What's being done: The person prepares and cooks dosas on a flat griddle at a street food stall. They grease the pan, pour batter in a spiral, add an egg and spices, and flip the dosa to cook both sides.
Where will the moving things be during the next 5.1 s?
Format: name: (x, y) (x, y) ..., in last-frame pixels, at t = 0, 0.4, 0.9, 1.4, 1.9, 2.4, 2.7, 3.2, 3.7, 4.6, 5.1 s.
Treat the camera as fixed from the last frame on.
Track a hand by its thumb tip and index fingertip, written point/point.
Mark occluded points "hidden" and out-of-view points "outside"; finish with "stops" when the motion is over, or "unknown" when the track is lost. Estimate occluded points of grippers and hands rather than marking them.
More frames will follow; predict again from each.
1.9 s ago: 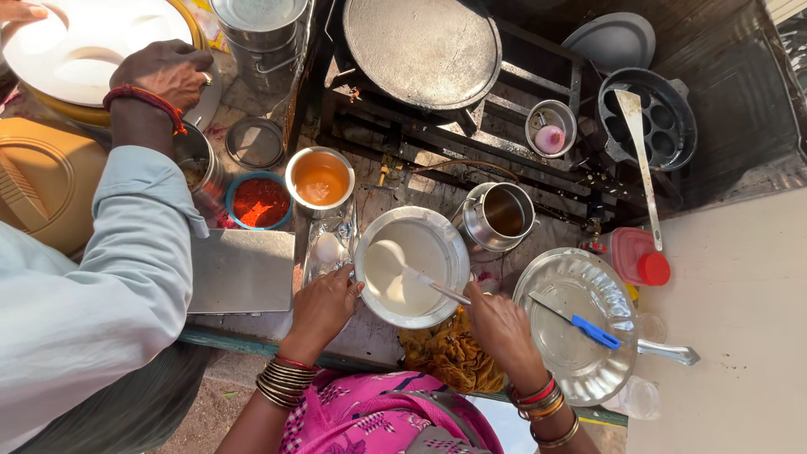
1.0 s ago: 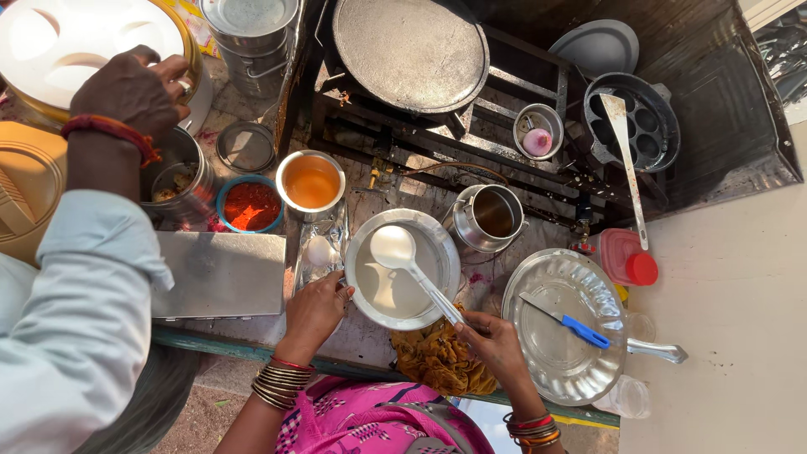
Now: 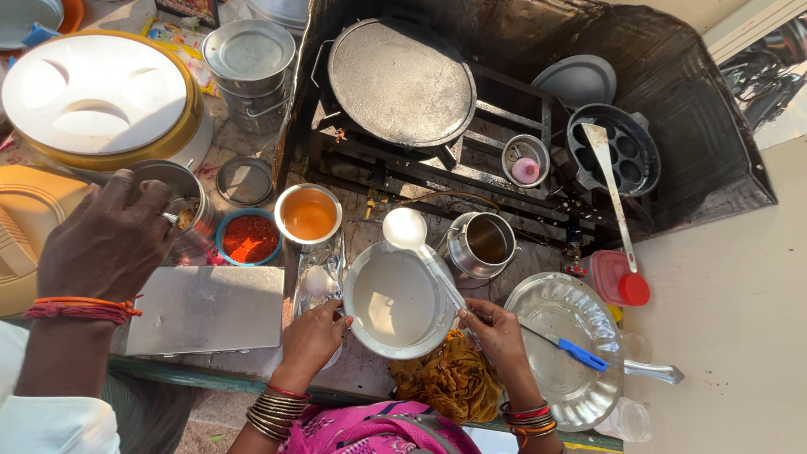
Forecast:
long steel ladle: (431, 265) (468, 212) (457, 114) (459, 95) (466, 55) (434, 110) (442, 96) (459, 109) (462, 137) (466, 100) (417, 142)
left hand: (350, 319)/(340, 305) (350, 278)/(342, 260) (395, 235)/(383, 226) (391, 239)/(381, 234) (389, 243)/(383, 238) (386, 243)/(380, 237) (383, 246)/(379, 239) (376, 250)/(379, 242) (381, 245)/(381, 236) (377, 248)/(378, 242) (376, 250)/(379, 243)
right hand: (462, 312)/(460, 305) (505, 257)/(498, 251) (479, 149)/(481, 145) (481, 128)/(486, 122) (492, 109)/(500, 95) (462, 150)/(465, 139) (464, 141)/(467, 132) (479, 150)/(483, 141) (485, 172)/(489, 162) (486, 141)/(489, 129) (453, 181)/(451, 169)

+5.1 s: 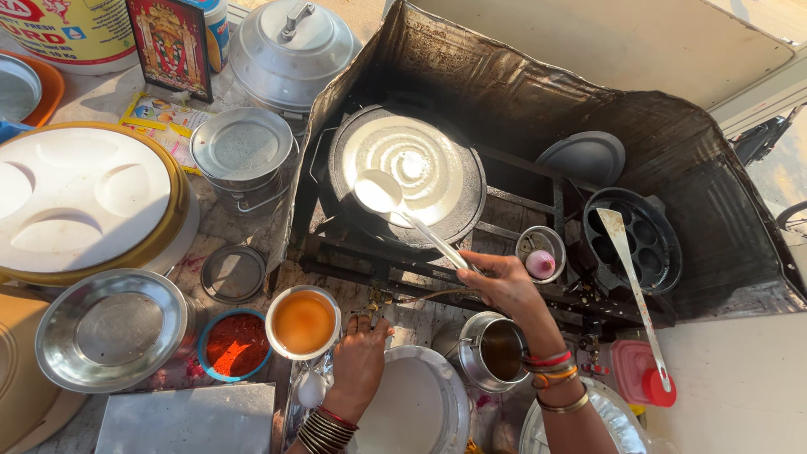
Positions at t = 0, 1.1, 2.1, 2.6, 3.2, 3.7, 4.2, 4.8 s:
long steel ladle: (421, 228) (418, 231) (447, 139) (404, 206) (458, 257) (396, 171) (518, 399) (439, 424)
flat metal spatula: (634, 285) (634, 285) (634, 285) (634, 285) (634, 285) (634, 285) (634, 285) (629, 267)
right hand: (461, 273)/(458, 256) (458, 274)/(454, 255) (472, 181)/(475, 169) (449, 248)/(446, 231) (502, 299)/(497, 280) (436, 221)/(435, 202) (570, 430)/(563, 402) (603, 326)/(613, 315)

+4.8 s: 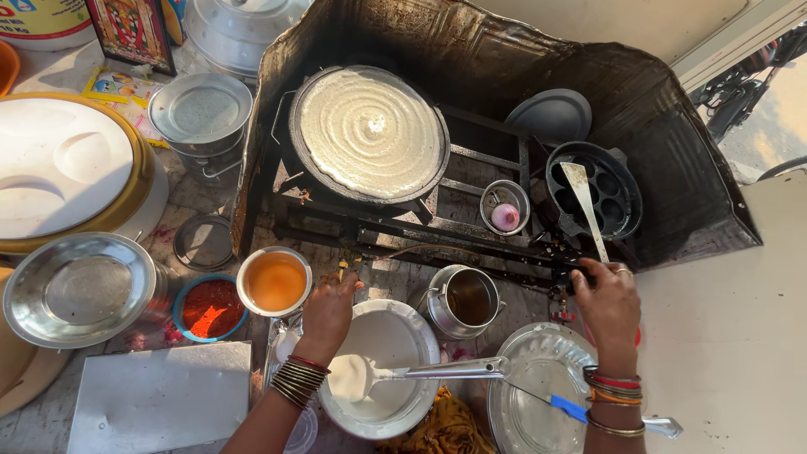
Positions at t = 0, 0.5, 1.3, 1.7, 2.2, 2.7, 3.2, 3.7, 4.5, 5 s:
flat metal spatula: (589, 214) (607, 217) (583, 300) (584, 278) (585, 293) (583, 281) (526, 211) (407, 125) (609, 225) (597, 224)
white egg: (288, 346) (288, 346) (288, 346) (288, 346) (293, 341) (299, 336) (304, 331) (383, 126) (400, 97) (395, 80)
left hand: (352, 289)/(352, 283) (350, 292)/(351, 289) (354, 284)/(351, 270) (278, 338)/(270, 330) (355, 278)/(348, 271) (312, 327)/(298, 314) (320, 333)/(303, 306) (368, 112)/(387, 129) (410, 102)/(401, 85) (399, 91)/(396, 78)
right hand: (570, 276)/(580, 265) (631, 270)/(641, 255) (643, 326)/(643, 300) (641, 313)/(644, 284) (649, 338)/(654, 310) (637, 327)/(644, 295) (557, 269)/(553, 251) (445, 207)/(451, 174) (611, 261)/(624, 256) (398, 107)/(408, 62)

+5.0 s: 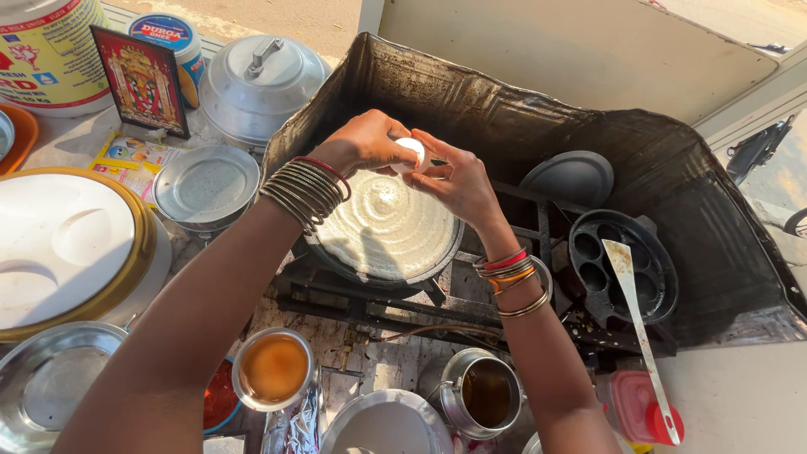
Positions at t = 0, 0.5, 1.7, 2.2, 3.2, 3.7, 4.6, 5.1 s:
flat metal spatula: (639, 328) (639, 328) (639, 328) (639, 328) (634, 314) (588, 262) (437, 209) (416, 216)
white egg: (407, 154) (398, 157) (415, 121) (414, 120) hidden hidden hidden hidden
left hand: (411, 162)/(409, 147) (402, 159)/(398, 159) (407, 141)/(415, 108) (397, 143)/(409, 109) (423, 223)/(418, 194) (366, 367)/(359, 356) (360, 371)/(361, 364) (361, 373)/(360, 365)
right hand: (410, 180)/(421, 134) (397, 178)/(396, 134) (438, 137)/(406, 106) (432, 133)/(408, 109) (627, 331)/(655, 310) (595, 316)/(602, 287) (482, 252)/(467, 231) (474, 247)/(461, 227)

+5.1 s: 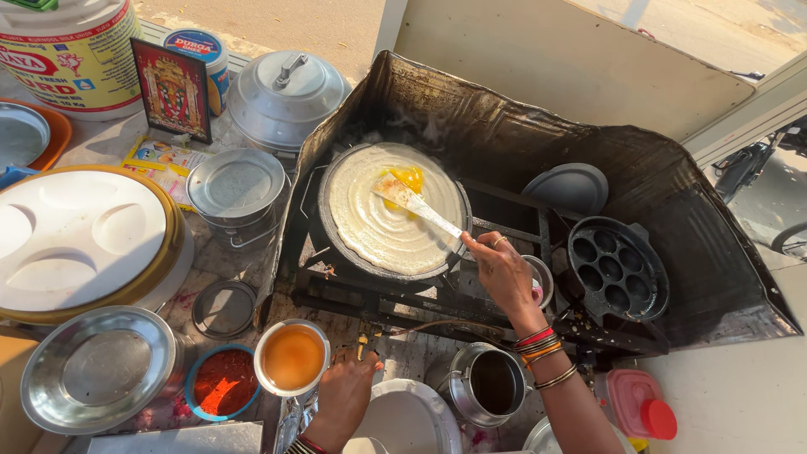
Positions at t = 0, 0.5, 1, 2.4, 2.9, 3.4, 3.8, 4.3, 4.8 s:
flat metal spatula: (431, 216) (477, 235) (442, 258) (422, 205) (339, 143) (373, 103) (402, 121) (433, 140) (448, 161)
left hand: (368, 371)/(368, 364) (370, 366)/(368, 361) (376, 356)/(372, 352) (381, 370)/(379, 364) (389, 384)/(379, 380) (391, 393)/(382, 383) (396, 392)/(383, 383) (390, 391)/(377, 381) (372, 380)/(369, 373)
right hand: (480, 250)/(468, 232) (506, 279)/(497, 257) (468, 309)/(463, 281) (530, 158)/(513, 169) (354, 94)/(361, 98) (447, 86)/(438, 78) (479, 117)/(469, 104) (491, 157)/(485, 143) (498, 178)/(492, 164)

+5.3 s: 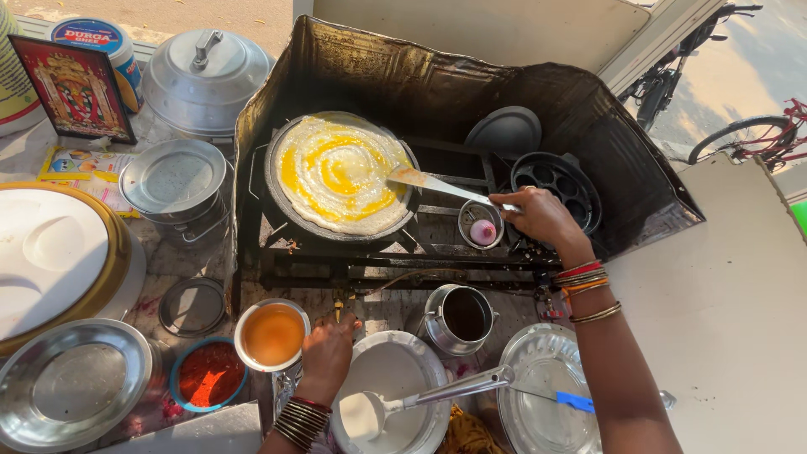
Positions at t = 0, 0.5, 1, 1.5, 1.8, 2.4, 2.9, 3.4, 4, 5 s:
flat metal spatula: (451, 189) (426, 211) (371, 260) (409, 209) (330, 224) (308, 201) (305, 212) (309, 210) (402, 234) (365, 139)
left hand: (347, 327)/(349, 322) (351, 314)/(354, 309) (353, 315)/(354, 312) (363, 314)/(355, 310) (359, 316)/(356, 312) (355, 320)/(353, 321) (356, 316)/(354, 317) (352, 318)/(351, 317) (359, 311)/(355, 305) (359, 331)/(354, 313)
right hand: (501, 218)/(491, 196) (455, 258)/(453, 238) (405, 329)/(402, 300) (431, 269)/(431, 247) (371, 286)/(368, 260) (341, 272)/(341, 238) (346, 277)/(344, 248) (344, 273)/(341, 244) (444, 283)/(438, 257) (404, 111)/(392, 107)

